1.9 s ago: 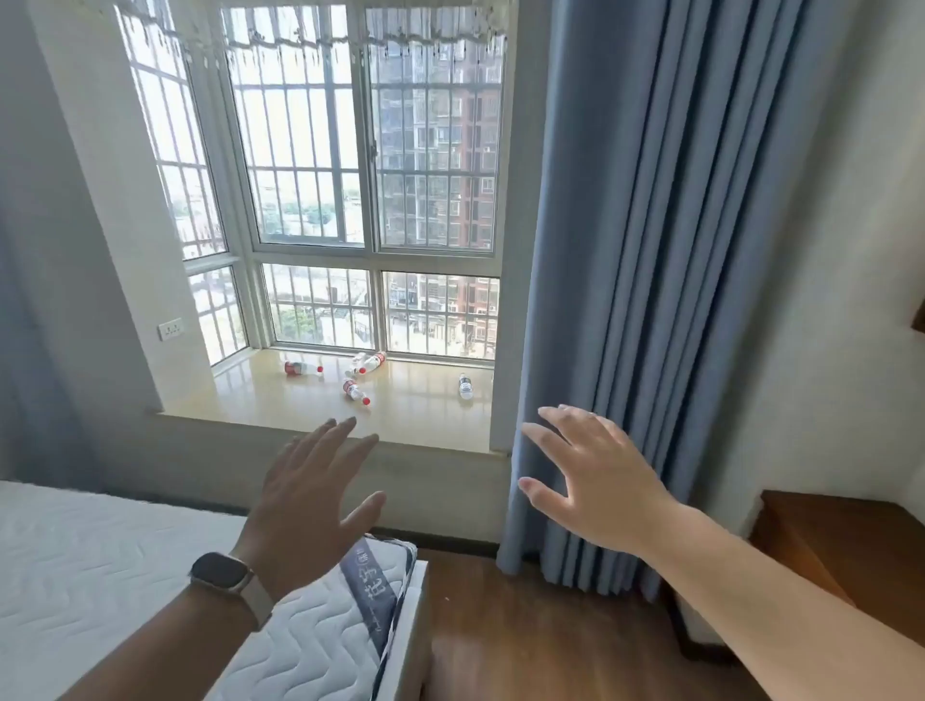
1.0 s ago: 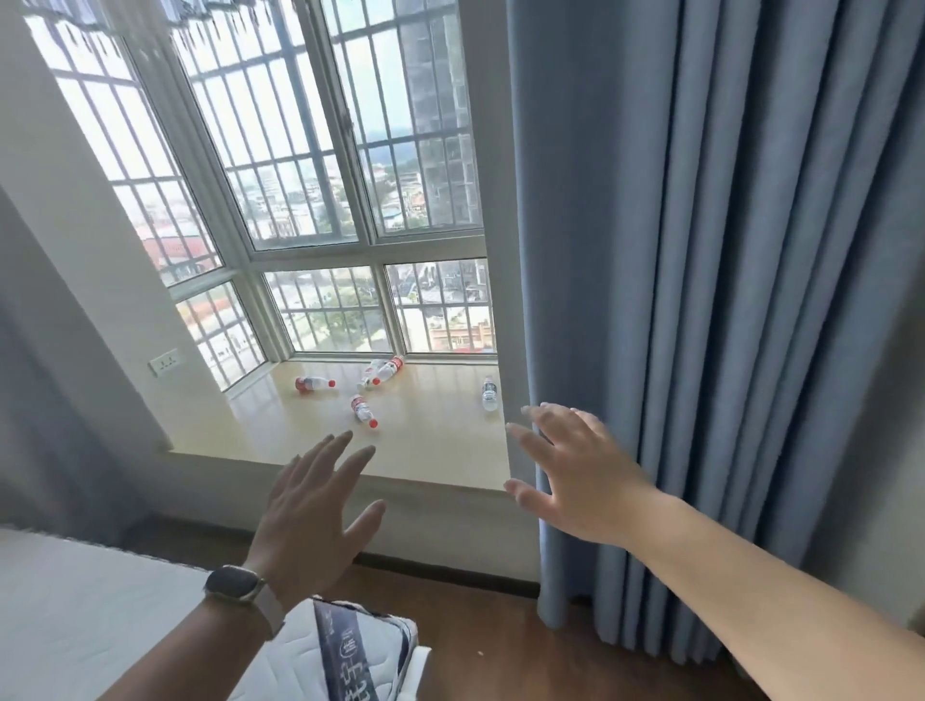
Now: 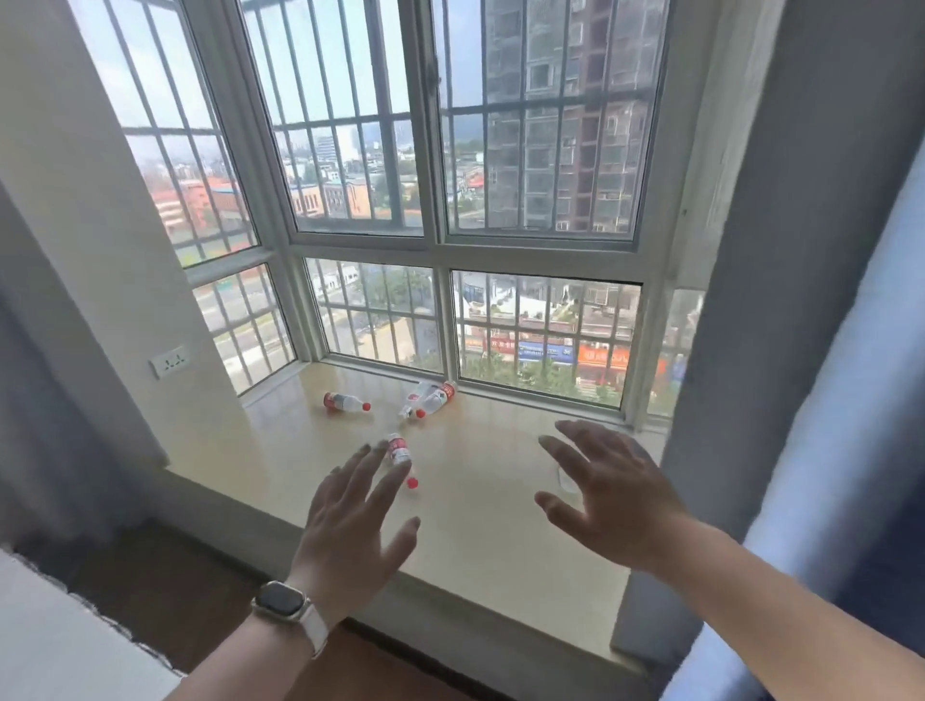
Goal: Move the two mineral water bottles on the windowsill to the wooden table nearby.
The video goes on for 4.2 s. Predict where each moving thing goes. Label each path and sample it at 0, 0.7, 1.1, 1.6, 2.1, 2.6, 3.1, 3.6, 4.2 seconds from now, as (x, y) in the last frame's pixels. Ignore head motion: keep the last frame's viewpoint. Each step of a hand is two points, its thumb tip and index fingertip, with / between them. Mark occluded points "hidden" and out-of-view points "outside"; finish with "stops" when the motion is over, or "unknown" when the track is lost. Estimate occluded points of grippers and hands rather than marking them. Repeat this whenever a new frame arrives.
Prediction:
left hand: (414, 524)/(407, 467) (404, 415)/(390, 387) (351, 405)/(333, 382) (266, 386)/(259, 370) (254, 365)/(255, 352) (281, 366)/(284, 355) (317, 364)/(323, 354) (332, 391)/(341, 386) (345, 404)/(353, 391)
right hand: (543, 497)/(551, 450) (460, 393)/(459, 368) (420, 379)/(417, 356) (348, 375)/(355, 360) (323, 363)/(338, 355) (346, 370)/(355, 357) (367, 365)/(383, 361) (379, 422)/(397, 423) (394, 465)/(416, 461)

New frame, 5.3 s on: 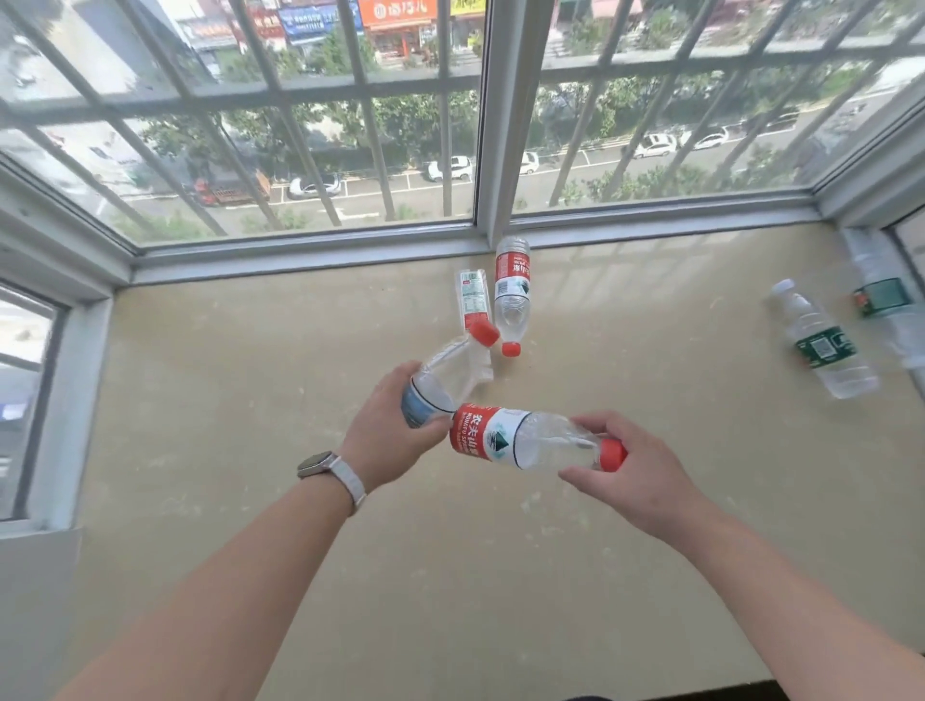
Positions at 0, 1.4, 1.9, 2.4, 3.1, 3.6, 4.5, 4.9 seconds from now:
empty red-capped water bottle with red and white label: (529, 439) outside hidden hidden hidden hidden hidden hidden

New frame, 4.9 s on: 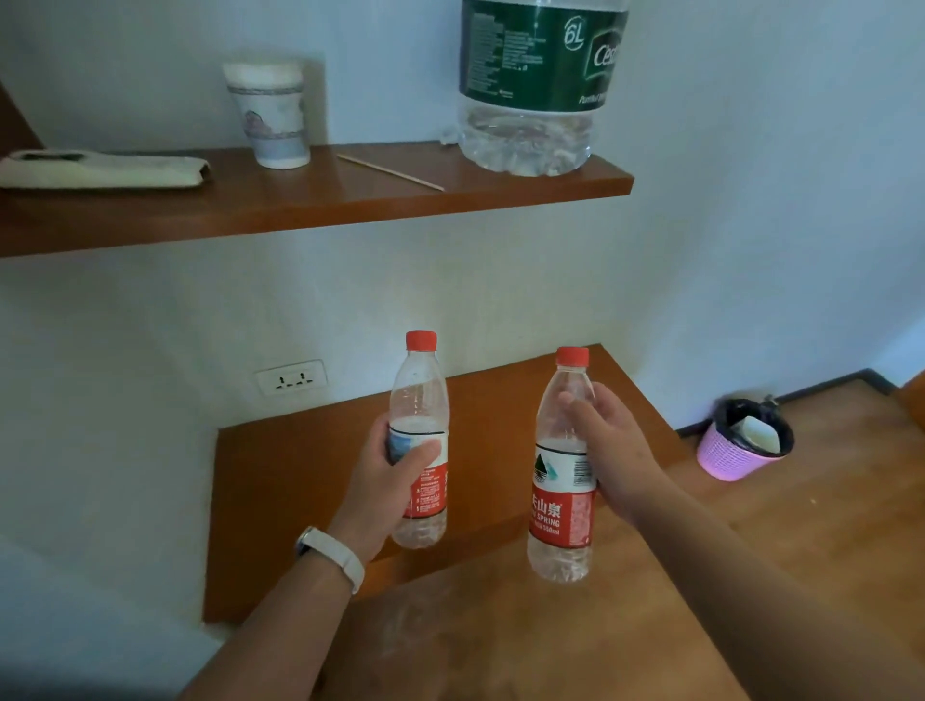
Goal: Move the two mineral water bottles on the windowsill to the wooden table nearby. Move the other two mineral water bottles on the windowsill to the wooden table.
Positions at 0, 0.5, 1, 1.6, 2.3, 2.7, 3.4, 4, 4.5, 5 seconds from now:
empty red-capped water bottle with red and blue label: (419, 442) (409, 402) (431, 374) (429, 365) stops
empty red-capped water bottle with red and white label: (565, 467) (518, 379) (507, 346) (495, 328) (490, 336) stops
left hand: (432, 439)/(415, 411) (429, 390)/(406, 374) (460, 369)/(431, 356) (452, 365)/(426, 346) (450, 361)/(423, 348) (448, 370)/(422, 355) (442, 386)/(414, 364) (443, 396)/(426, 373) (414, 409)/(387, 380) (397, 532)/(329, 514)
right hand: (558, 394)/(551, 394) (514, 339)/(509, 336) (498, 334)/(501, 324) (484, 331)/(495, 312) (480, 343)/(487, 321) (480, 357)/(487, 327) (505, 363)/(506, 345) (504, 374)/(493, 356) (455, 387)/(440, 363) (425, 467)/(372, 443)

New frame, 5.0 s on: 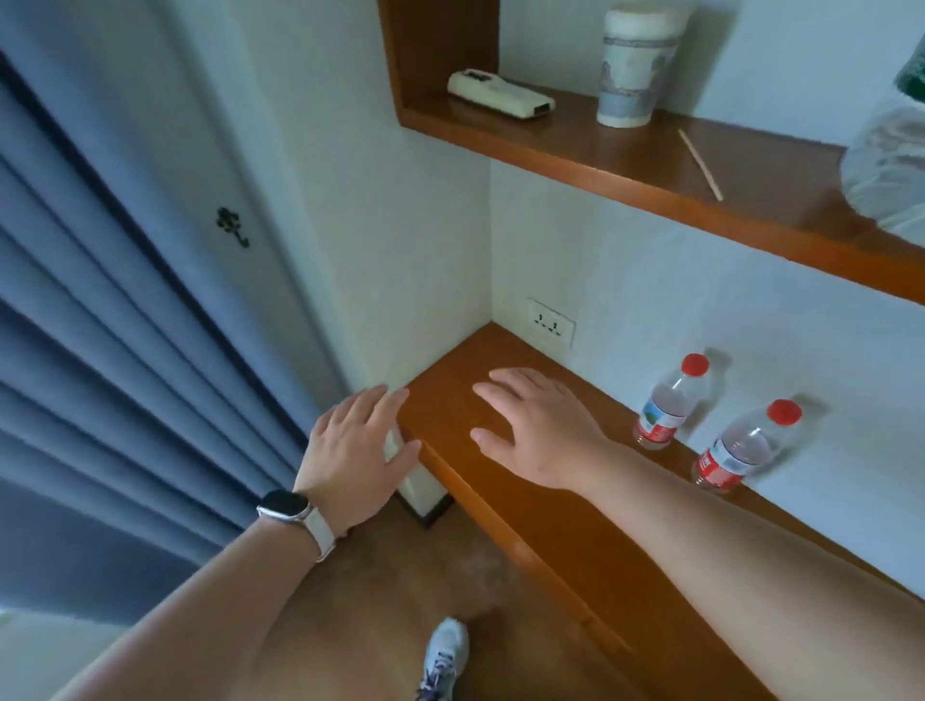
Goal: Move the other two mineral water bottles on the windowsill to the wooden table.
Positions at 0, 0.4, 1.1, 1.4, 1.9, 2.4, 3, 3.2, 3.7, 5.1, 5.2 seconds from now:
left hand: (419, 440)/(405, 386) (165, 558)/(143, 508) outside outside outside outside outside outside outside outside outside
right hand: (472, 424)/(474, 378) (235, 504)/(244, 446) outside outside outside outside outside outside outside outside outside

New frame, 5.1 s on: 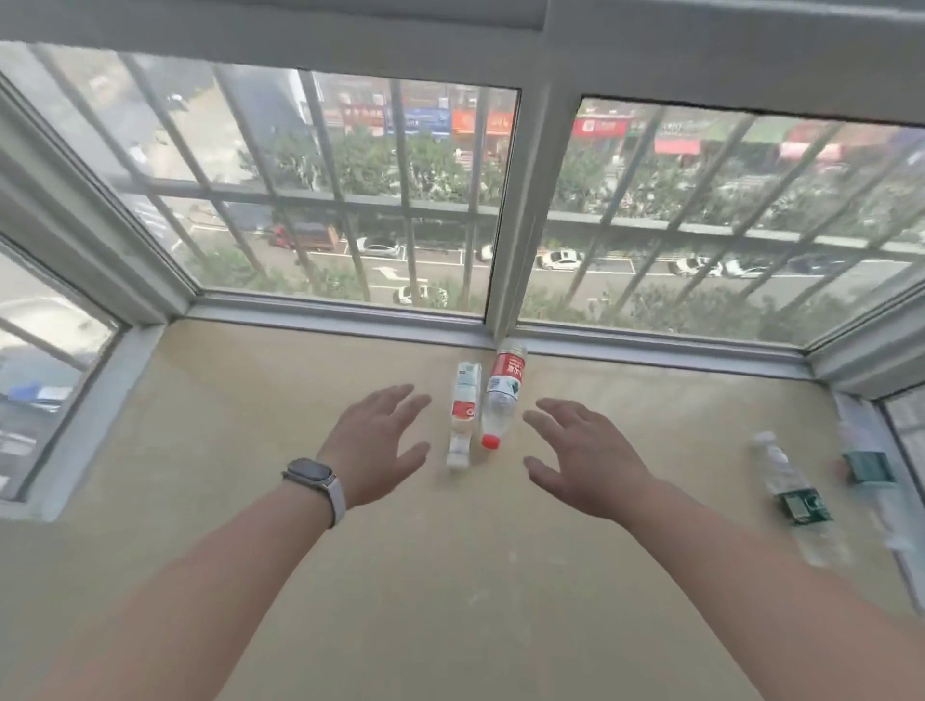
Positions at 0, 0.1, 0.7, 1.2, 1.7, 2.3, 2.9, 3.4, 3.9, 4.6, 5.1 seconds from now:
square clear bottle with white cap: (462, 413) (462, 413) (462, 413) (465, 416) (450, 434) (468, 411) (544, 428) outside outside hidden hidden
full red-capped water bottle with red and white label: (503, 393) (503, 393) (503, 393) (504, 395) (523, 413) (545, 442) (641, 510) outside outside hidden hidden
left hand: (428, 444)/(426, 396) (434, 428)/(434, 391) (456, 402)/(473, 380) (446, 404)/(486, 389) (430, 438)/(442, 407) (467, 439)/(447, 396) (548, 489)/(521, 433) outside/(850, 673) outside unknown
right hand: (526, 460)/(526, 413) (521, 446)/(521, 407) (503, 410)/(492, 380) (523, 413)/(496, 390) (539, 422)/(513, 410) (542, 464)/(545, 423) (622, 546)/(642, 488) outside outside unknown

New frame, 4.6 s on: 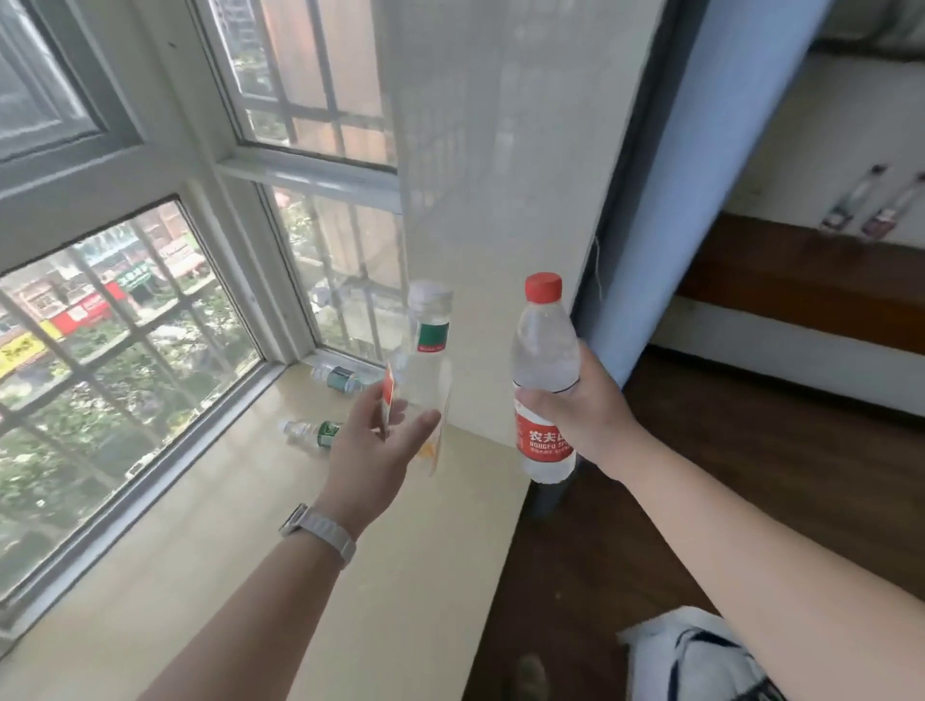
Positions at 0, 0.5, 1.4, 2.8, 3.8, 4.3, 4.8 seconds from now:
square clear bottle with white cap: (418, 380) (565, 345) (857, 232) outside outside outside outside
full red-capped water bottle with red and white label: (545, 380) (733, 395) outside outside outside outside outside
left hand: (442, 411)/(409, 387) (574, 368)/(557, 348) (886, 238)/(840, 241) outside outside outside outside
right hand: (518, 394)/(532, 356) (694, 392)/(724, 361) outside outside outside outside outside

